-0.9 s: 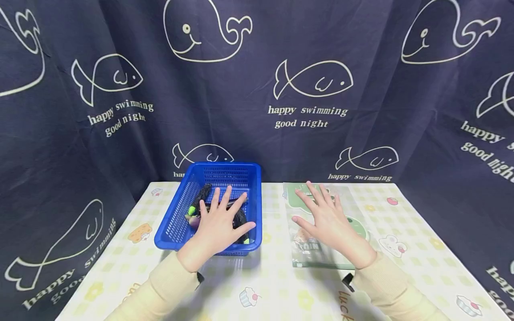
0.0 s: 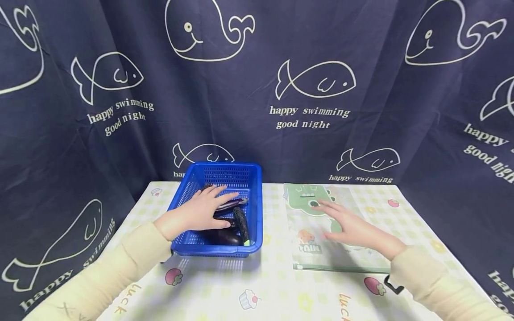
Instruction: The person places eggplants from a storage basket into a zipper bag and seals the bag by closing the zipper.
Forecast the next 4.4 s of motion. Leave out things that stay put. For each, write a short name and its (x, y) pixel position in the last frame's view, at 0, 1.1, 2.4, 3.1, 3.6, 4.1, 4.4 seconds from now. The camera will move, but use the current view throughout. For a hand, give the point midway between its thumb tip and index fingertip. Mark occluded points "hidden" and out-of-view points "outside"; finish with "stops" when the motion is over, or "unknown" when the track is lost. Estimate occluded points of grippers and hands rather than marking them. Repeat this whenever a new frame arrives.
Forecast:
thick purple eggplant: (219, 235) (219, 235) (218, 235) (218, 232) (221, 224) (223, 216) (225, 208)
clear zipper bag with green dinosaur print: (331, 225) (331, 225) (329, 222) (328, 217) (328, 214) (326, 211) (326, 210)
left hand: (239, 210) (210, 231) (210, 237) (208, 230) (209, 225) (213, 217) (215, 211)
right hand: (324, 222) (351, 260) (359, 254) (359, 239) (359, 232) (357, 225) (356, 222)

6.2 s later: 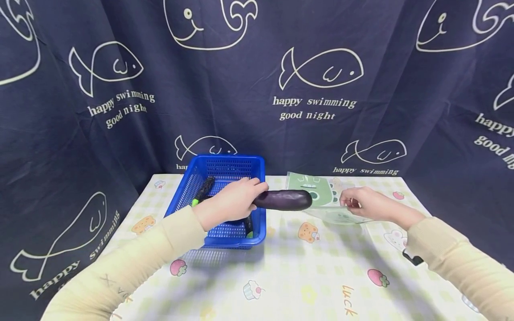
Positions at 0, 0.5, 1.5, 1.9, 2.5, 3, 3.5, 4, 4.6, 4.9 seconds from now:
thick purple eggplant: (279, 200) (294, 207) (306, 217) (309, 224) (310, 231) (315, 237) (316, 237) (316, 235) stops
clear zipper bag with green dinosaur print: (327, 201) (326, 200) (323, 204) (322, 206) stops
left hand: (266, 201) (280, 207) (294, 221) (298, 230) (302, 237) (307, 243) (311, 244) (312, 244) (313, 239) (311, 244)
right hand: (352, 208) (350, 207) (346, 211) (346, 216) (344, 223) (343, 222) stops

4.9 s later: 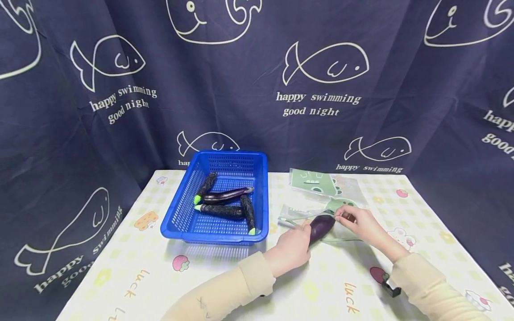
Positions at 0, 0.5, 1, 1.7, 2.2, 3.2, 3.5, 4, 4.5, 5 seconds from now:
thick purple eggplant: (315, 232) (314, 234) (315, 233) (320, 227) (323, 223) (328, 213) (330, 211) stops
left hand: (314, 241) (310, 249) (313, 246) (321, 241) (325, 240) (335, 233) (337, 229) (338, 226) (337, 228) (332, 236)

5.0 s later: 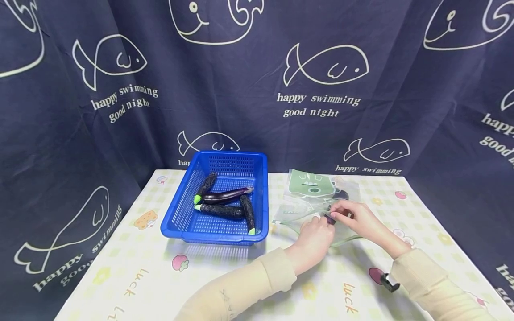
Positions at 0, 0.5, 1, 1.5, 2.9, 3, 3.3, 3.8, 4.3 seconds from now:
left hand: (332, 236) (331, 234) (322, 225) (301, 207) (236, 202) (234, 203) (230, 206) (230, 211) (231, 214)

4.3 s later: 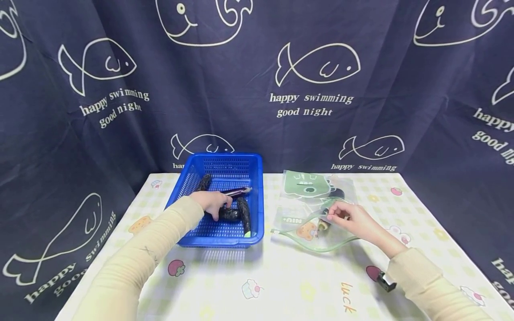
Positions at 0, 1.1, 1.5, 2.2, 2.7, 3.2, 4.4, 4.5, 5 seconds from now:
dark bumpy vegetable with green tip: (217, 213) (218, 211) (218, 210) (218, 207) (221, 204) (229, 203) (242, 198) (243, 199) (253, 200)
left hand: (227, 216) (227, 215) (229, 214) (228, 211) (231, 208) (239, 205) (250, 201) (251, 201) (258, 204)

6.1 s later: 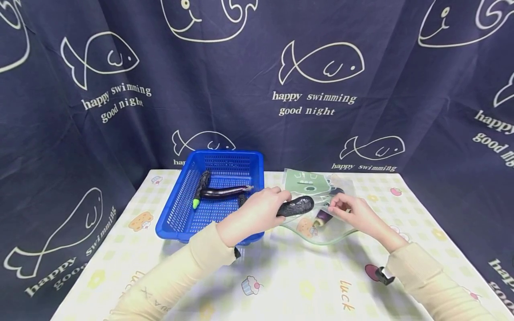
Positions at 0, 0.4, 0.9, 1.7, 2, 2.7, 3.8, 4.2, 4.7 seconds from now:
dark bumpy vegetable with green tip: (288, 210) (295, 213) (306, 218) (315, 226) (319, 230) stops
left hand: (293, 211) (300, 216) (310, 222) (320, 228) (323, 231) (326, 235) (326, 233) (327, 234) (322, 242)

